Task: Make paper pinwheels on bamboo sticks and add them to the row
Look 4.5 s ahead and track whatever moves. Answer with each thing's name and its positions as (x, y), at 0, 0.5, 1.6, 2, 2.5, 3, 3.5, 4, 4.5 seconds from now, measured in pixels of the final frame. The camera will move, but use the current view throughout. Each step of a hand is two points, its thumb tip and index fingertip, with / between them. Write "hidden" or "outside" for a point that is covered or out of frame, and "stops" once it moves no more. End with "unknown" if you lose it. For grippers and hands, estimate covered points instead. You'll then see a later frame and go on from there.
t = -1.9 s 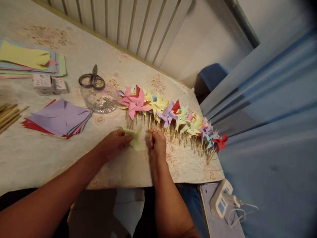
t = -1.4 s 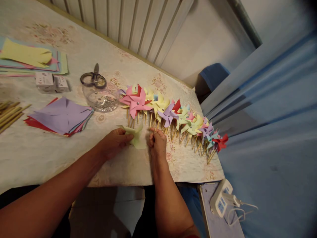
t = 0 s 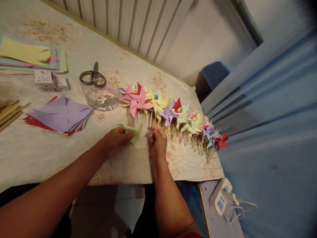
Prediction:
light green paper pinwheel: (136, 133) (135, 132) (134, 132) (134, 134) (131, 134) (133, 136) (129, 137) (127, 138) (126, 137)
bamboo stick: (151, 129) (150, 129) (150, 130) (148, 134) (139, 138) (139, 141) (136, 141) (135, 140) (133, 141)
left hand: (137, 135)/(138, 133) (136, 135)/(137, 133) (136, 135)/(137, 133) (135, 136)/(137, 134) (131, 135)/(131, 134) (132, 135)/(130, 134) (133, 135)/(128, 135) (133, 136)/(125, 134) (133, 138)/(124, 135)
right hand: (153, 130)/(151, 128) (152, 131)/(151, 128) (151, 132)/(152, 131) (147, 137)/(149, 132) (138, 138)/(140, 135) (137, 137)/(138, 136) (134, 138)/(135, 138) (133, 139)/(134, 138) (132, 140)/(133, 139)

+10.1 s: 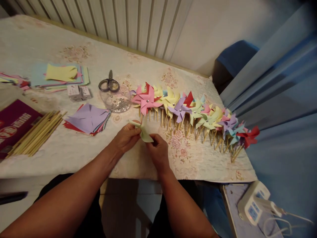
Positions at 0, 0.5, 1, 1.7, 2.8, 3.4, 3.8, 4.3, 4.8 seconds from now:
light green paper pinwheel: (143, 130) (141, 124) (147, 121) (156, 136) (160, 140) stops
bamboo stick: hidden (145, 136) (150, 135) (157, 151) (161, 155) stops
left hand: (144, 130)/(140, 127) (137, 123)/(137, 124) (131, 124)/(134, 128) (109, 150)/(114, 146) (109, 147)/(111, 145) stops
right hand: (146, 140)/(145, 139) (147, 141)/(145, 141) (149, 140)/(148, 139) (158, 157)/(156, 154) (161, 160)/(159, 157) stops

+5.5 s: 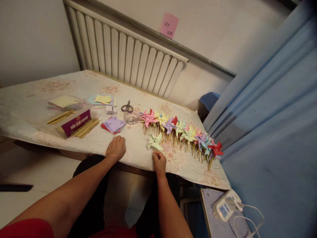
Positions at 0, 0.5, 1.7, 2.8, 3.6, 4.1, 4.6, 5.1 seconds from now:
left hand: (123, 143)/(124, 143) (123, 143)/(124, 143) (138, 147)/(139, 146) (153, 148)/(149, 149) (152, 140)/(150, 144) (152, 141)/(151, 145) (153, 144)/(152, 146) (152, 146)/(150, 149)

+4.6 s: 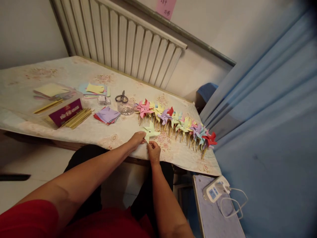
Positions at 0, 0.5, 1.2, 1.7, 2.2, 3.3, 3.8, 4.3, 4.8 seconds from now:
light green paper pinwheel: (150, 132) (150, 131) (148, 132) (141, 134) (141, 135) (146, 129) stops
left hand: (147, 134)/(146, 137) (146, 136)/(144, 140) (121, 134)/(121, 135) stops
right hand: (149, 145)/(147, 143) (149, 144)/(147, 143) (149, 145)/(147, 144) (149, 148)/(148, 148) (151, 149)/(149, 149) (151, 147)/(147, 146) stops

